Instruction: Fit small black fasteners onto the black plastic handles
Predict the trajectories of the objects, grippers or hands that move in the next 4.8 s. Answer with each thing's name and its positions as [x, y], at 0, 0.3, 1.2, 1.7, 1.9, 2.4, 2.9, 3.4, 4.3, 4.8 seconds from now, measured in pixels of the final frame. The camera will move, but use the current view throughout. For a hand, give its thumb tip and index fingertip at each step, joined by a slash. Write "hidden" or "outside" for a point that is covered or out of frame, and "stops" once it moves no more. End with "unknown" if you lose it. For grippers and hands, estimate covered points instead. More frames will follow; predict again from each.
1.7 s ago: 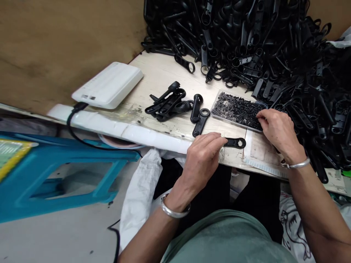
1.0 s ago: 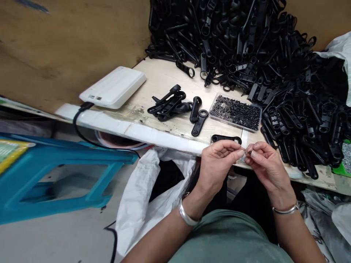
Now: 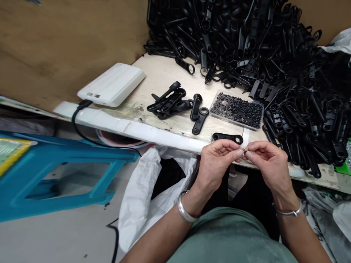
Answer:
small black fastener: [245, 152] [245, 152] [244, 152] [243, 153] [244, 152] [237, 155] [230, 158] [240, 158] stops
left hand: [249, 151]/[239, 149] [246, 152]/[240, 150] [246, 152]/[238, 150] [245, 154]/[238, 152] [245, 154]/[239, 153] [240, 146]/[236, 144] [227, 149]/[220, 148] [237, 158]/[230, 154] [238, 161]/[233, 159] [239, 163]/[236, 160]
right hand: [245, 153]/[248, 150] [246, 152]/[248, 149] [245, 152]/[244, 155] [244, 154]/[242, 157] [246, 153]/[243, 155] [251, 148]/[249, 146] [235, 160]/[232, 159] [241, 160]/[240, 160] [243, 161]/[239, 164] [243, 159]/[240, 165]

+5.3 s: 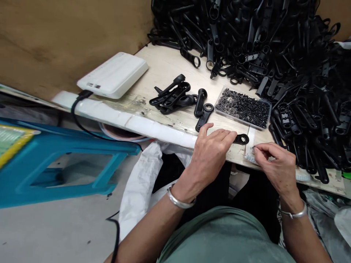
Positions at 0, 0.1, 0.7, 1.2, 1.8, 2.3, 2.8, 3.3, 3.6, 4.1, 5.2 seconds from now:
black plastic handle with ring end: [237, 139] [241, 140] [241, 145] [239, 144] [244, 143] [245, 144] [238, 143] [245, 142] [252, 143] [251, 144] hidden
small black fastener: [254, 148] [254, 146] [246, 146] [247, 145] hidden hidden hidden hidden hidden hidden hidden
left hand: [225, 139]/[239, 138] [230, 142]/[241, 141] [236, 146]/[241, 146] [240, 148]/[243, 148] [239, 153]/[239, 152] [235, 154]/[237, 155] [235, 152]/[237, 155] [235, 150]/[241, 151] [243, 154]/[255, 146] [245, 161]/[261, 152] [203, 114]/[199, 117]
right hand: [258, 148]/[254, 154] [259, 147]/[255, 152] [250, 149]/[248, 155] [250, 147]/[249, 155] [253, 150]/[247, 154] [249, 147]/[251, 156] [246, 147]/[249, 155] [249, 146]/[250, 148] [258, 149]/[259, 134] [252, 146]/[253, 134] [321, 105]/[313, 101]

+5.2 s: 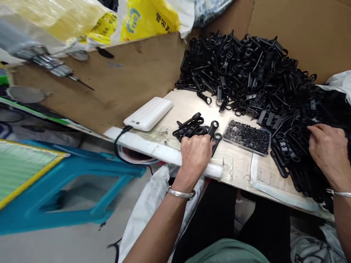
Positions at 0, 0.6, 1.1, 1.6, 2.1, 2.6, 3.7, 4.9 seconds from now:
black plastic handle with ring end: [212, 131] [213, 133] [247, 163] [251, 168] stops
left hand: [213, 142]/[209, 145] [203, 140]/[206, 136] [248, 167]/[252, 161] [248, 170]/[253, 168] [248, 170]/[251, 173] [248, 171]/[251, 174] [237, 135]/[240, 140] [249, 130]/[248, 127]
right hand: [312, 135]/[306, 130] [285, 151]/[280, 145] [257, 161]/[253, 156] [260, 165]/[257, 161] [260, 167]/[256, 160] [258, 170]/[253, 162] [259, 141]/[257, 144] [246, 136]/[246, 137]

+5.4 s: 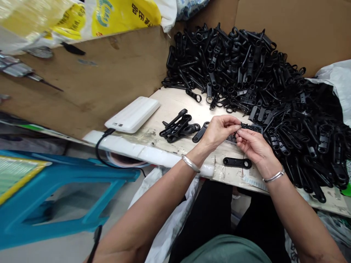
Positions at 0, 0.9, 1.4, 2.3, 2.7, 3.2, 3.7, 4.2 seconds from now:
small black fastener: [239, 131] [246, 139] [250, 156] [247, 163] [249, 164] [249, 166] stops
left hand: [242, 128]/[241, 125] [237, 130]/[237, 126] [249, 155]/[241, 145] [251, 165]/[246, 156] [251, 166]/[247, 160] [251, 168]/[246, 161] [251, 170]/[245, 163] [250, 171]/[244, 165]
right hand: [235, 130]/[238, 132] [247, 140]/[247, 136] [250, 159]/[253, 154] [250, 165]/[250, 164] [251, 167]/[248, 165] [251, 171]/[250, 166] [250, 170]/[251, 170] [251, 172]/[250, 171]

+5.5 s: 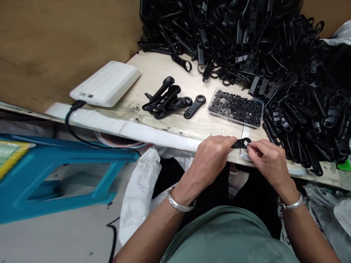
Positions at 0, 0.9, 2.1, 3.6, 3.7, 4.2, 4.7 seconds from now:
black plastic handle with ring end: [238, 143] [233, 143] [238, 143] [250, 142] [259, 145] hidden hidden
left hand: [227, 148]/[235, 146] [231, 150]/[239, 149] [226, 148]/[236, 148] [246, 161]/[251, 149] [244, 159]/[249, 146] [195, 111]/[195, 114] [189, 110]/[194, 115]
right hand: [252, 147]/[247, 150] [247, 145]/[247, 155] [246, 145]/[245, 151] [249, 142]/[250, 129] [264, 137]/[261, 122] [306, 100]/[302, 96] [305, 99]/[307, 95]

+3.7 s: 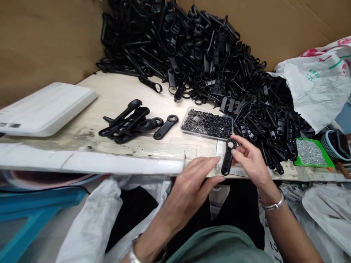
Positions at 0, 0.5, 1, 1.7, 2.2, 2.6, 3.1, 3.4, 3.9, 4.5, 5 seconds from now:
black plastic handle with ring end: [166, 127] [169, 125] [167, 123] [205, 156] [204, 156] [204, 156] [205, 155] [210, 157] [206, 156] stops
black plastic handle with ring end: [126, 113] [126, 113] [126, 113] [126, 113] [143, 122] [156, 129] [159, 124] stops
small bunch of black plastic handles: [131, 124] [131, 124] [131, 124] [131, 124] [131, 124] [144, 144] [136, 137] stops
small black fastener: hidden hidden hidden hidden hidden hidden hidden hidden hidden [219, 134] [220, 146]
left hand: [217, 172]/[220, 159] [166, 132]/[166, 134] [159, 131]/[165, 135] [193, 151]/[199, 155] unknown
right hand: [234, 149]/[231, 136] [262, 114]/[260, 111] [261, 115]/[262, 111] [235, 139]/[231, 133] [234, 144]/[231, 137] [233, 137]/[229, 134] [218, 133]/[217, 137] [219, 133]/[217, 137] [222, 130]/[217, 133] [218, 135]/[218, 134] [221, 148]/[223, 144]

